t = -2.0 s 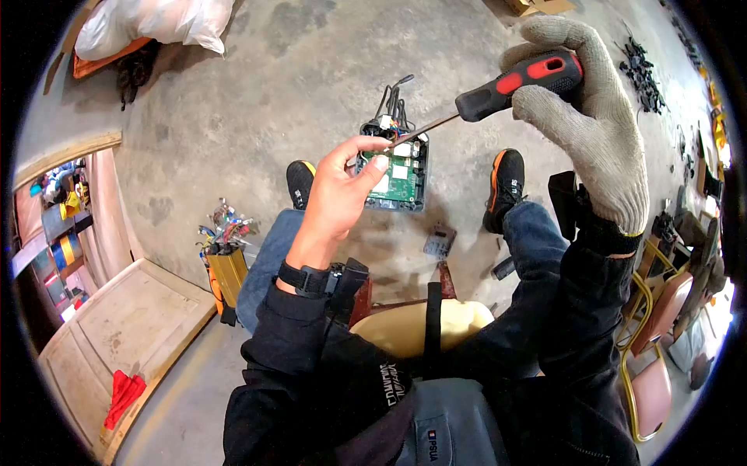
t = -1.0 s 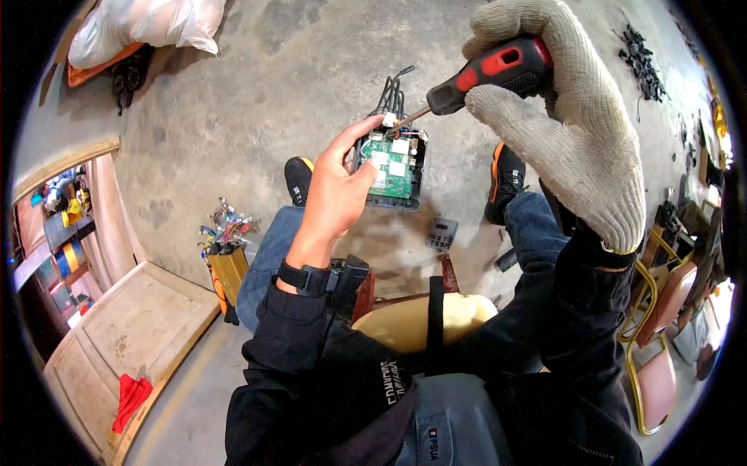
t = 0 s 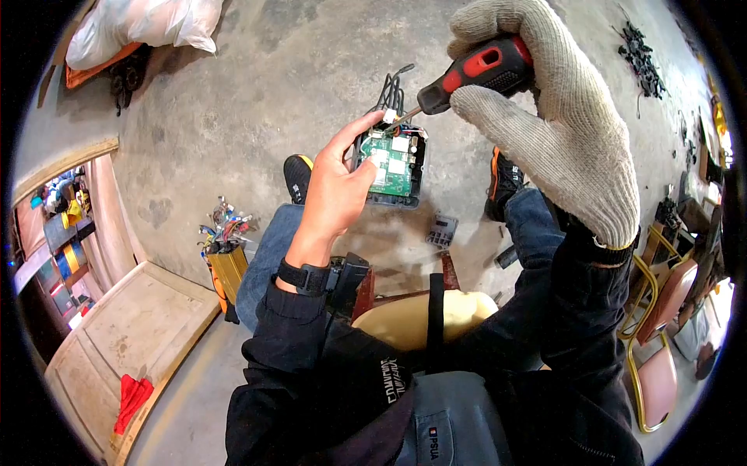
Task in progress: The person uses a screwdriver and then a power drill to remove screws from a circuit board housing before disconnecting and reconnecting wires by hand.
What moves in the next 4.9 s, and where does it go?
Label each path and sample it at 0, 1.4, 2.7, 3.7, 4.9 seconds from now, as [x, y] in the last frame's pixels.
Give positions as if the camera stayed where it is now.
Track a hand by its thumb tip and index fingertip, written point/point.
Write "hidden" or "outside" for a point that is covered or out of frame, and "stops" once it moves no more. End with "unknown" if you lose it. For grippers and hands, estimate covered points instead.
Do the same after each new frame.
red and black screwdriver: [454, 85] [445, 97] [449, 101] [453, 93] [450, 111]
right hand: [470, 96]/[480, 22] [468, 102]/[457, 38] [462, 106]/[478, 28] [468, 101]/[478, 18] [469, 107]/[490, 35]

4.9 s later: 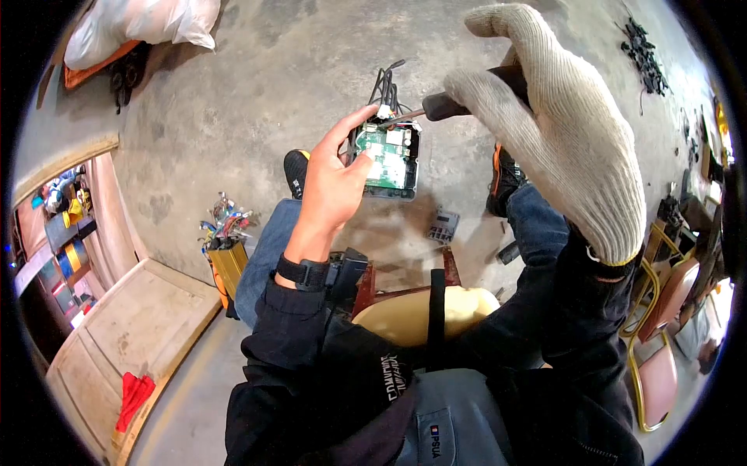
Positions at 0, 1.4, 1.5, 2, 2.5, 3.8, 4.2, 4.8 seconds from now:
red and black screwdriver: [449, 104] [495, 121] [495, 131] [463, 176] [438, 210] [427, 209] [438, 197] [483, 110]
black circuit board housing with cables: [388, 157] [330, 118] [323, 120] [264, 175] hidden hidden hidden [299, 122]
left hand: [374, 152]/[377, 106] [303, 123]/[277, 86] [290, 119]/[277, 88] [259, 138]/[260, 109] unknown
right hand: [469, 99]/[491, 25] [507, 113]/[518, 100] [506, 124]/[515, 112] [472, 165]/[478, 166] [444, 204]/[448, 208] [429, 207]/[436, 207] [448, 196]/[451, 193] [527, 125]/[508, 96]

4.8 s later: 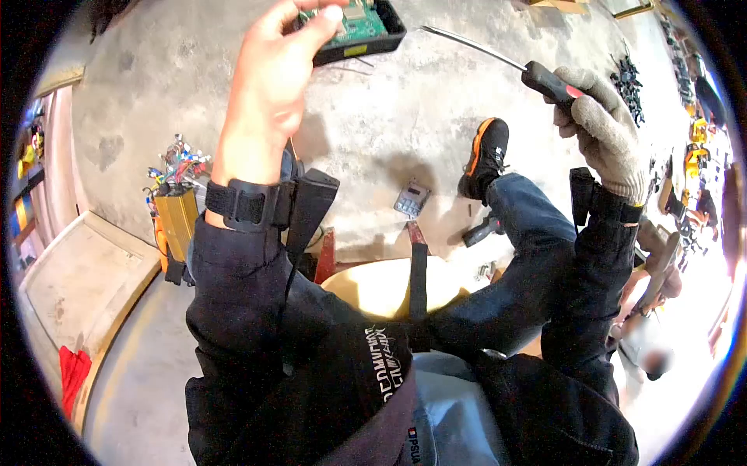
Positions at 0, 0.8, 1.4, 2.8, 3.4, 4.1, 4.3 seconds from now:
red and black screwdriver: [535, 76] [520, 68] [515, 66] [532, 45] [589, 59] [620, 60] [617, 59]
black circuit board housing with cables: [350, 26] [414, 36] [401, 34] [406, 45] [406, 36] [402, 37] [399, 33]
left hand: [327, 13]/[335, 1] [413, 35]/[415, 22] [399, 34]/[397, 29] [410, 49]/[407, 47] [401, 41]/outside [398, 53]/[378, 12] [403, 54]/[381, 10]
right hand: [578, 96]/[553, 73] [567, 87]/[545, 68] [563, 85]/[540, 69] [580, 47]/[577, 29] [630, 70]/[635, 40] [650, 82]/[664, 34] [635, 82]/[656, 34]

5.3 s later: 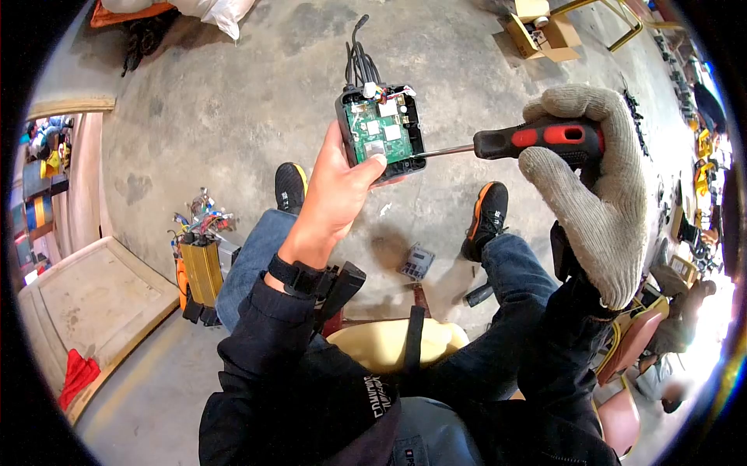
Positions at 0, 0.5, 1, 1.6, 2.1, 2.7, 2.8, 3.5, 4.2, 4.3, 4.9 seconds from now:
red and black screwdriver: [511, 142] [508, 140] [502, 146] [500, 159] [494, 160] [491, 155] [490, 158] [489, 159] [485, 156] [488, 153] [524, 132]
left hand: [382, 152]/[371, 108] [383, 152]/[372, 108] [380, 152]/[371, 108] [377, 151]/[368, 110] [375, 149]/[368, 109] [375, 150]/[365, 110] [373, 150]/[364, 110] [372, 148]/[362, 111] stops
right hand: [523, 159]/[552, 98] [521, 158]/[547, 95] [514, 171]/[543, 98] [514, 174]/[540, 96] [512, 182]/[541, 92] [515, 160]/[547, 82] [510, 172]/[540, 86] [507, 172]/[540, 94] [501, 172]/[530, 92] [506, 160]/[534, 96] [556, 132]/[575, 92]

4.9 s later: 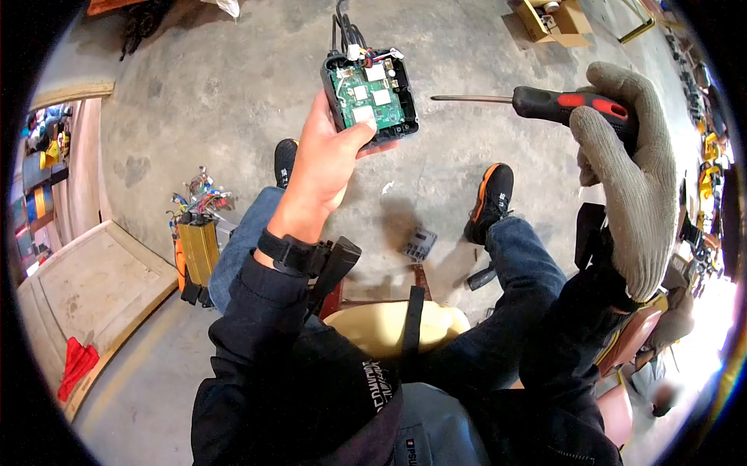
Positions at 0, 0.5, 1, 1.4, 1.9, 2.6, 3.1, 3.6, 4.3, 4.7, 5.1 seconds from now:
red and black screwdriver: [539, 104] [474, 157] [453, 186] [404, 199] [370, 228] [373, 223] [393, 202] [511, 127] [549, 132] [529, 131] [517, 124]
black circuit board housing with cables: [370, 98] hidden hidden hidden hidden hidden hidden [326, 100] [423, 108] [421, 110] [405, 105]
left hand: [371, 114]/[362, 77] [318, 96]/[332, 72] [264, 112]/[285, 85] [213, 141]/[230, 127] [192, 153]/[200, 141] [192, 137]/[195, 132] [168, 126]/[192, 88] [285, 80]/[299, 65] [420, 118]/[426, 107] [421, 121]/[428, 106] [406, 119]/[410, 113]
right hand: [574, 105]/[593, 68] [485, 143]/[498, 123] [460, 178]/[472, 161] [411, 191]/[416, 189] [375, 224]/[382, 228] [375, 219]/[386, 226] [400, 197]/[408, 202] [546, 124]/[538, 113] [593, 135]/[580, 120] [573, 132]/[561, 117] [564, 122]/[551, 107]

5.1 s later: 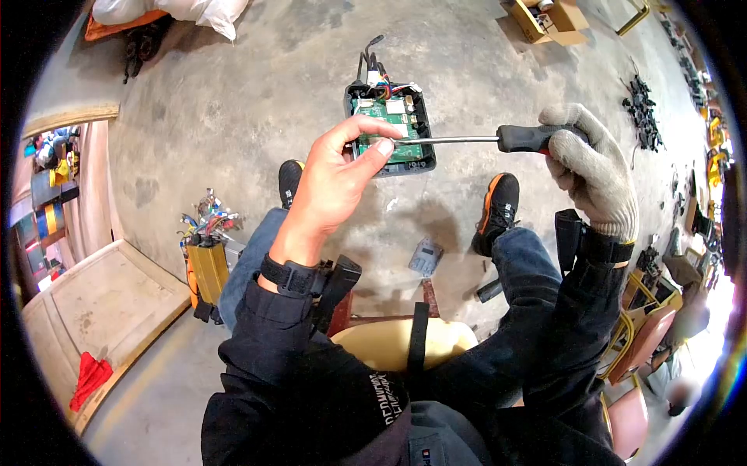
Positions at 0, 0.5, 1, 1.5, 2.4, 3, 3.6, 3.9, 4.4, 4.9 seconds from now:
red and black screwdriver: [509, 139] [510, 136] [507, 129] [514, 111] [541, 99] [531, 211] [400, 222] [386, 218] [377, 215] [377, 211]
black circuit board housing with cables: [390, 129] [390, 130] [390, 130] [392, 134] [389, 144] [383, 141] [365, 133] stops
left hand: [391, 144]/[396, 136] [393, 143]/[395, 135] [394, 144]/[395, 137] [397, 146]/[398, 115] [373, 141]/[373, 116] [371, 143]/[375, 110] [354, 140]/[352, 106] stops
right hand: [558, 134]/[544, 117] [559, 130]/[545, 115] [554, 116]/[547, 103] [563, 98]/[560, 76] [606, 88]/[604, 48] [537, 273]/[642, 123] [444, 301]/[450, 201] [441, 296]/[420, 212] [428, 289]/[426, 191] [415, 283]/[419, 166]

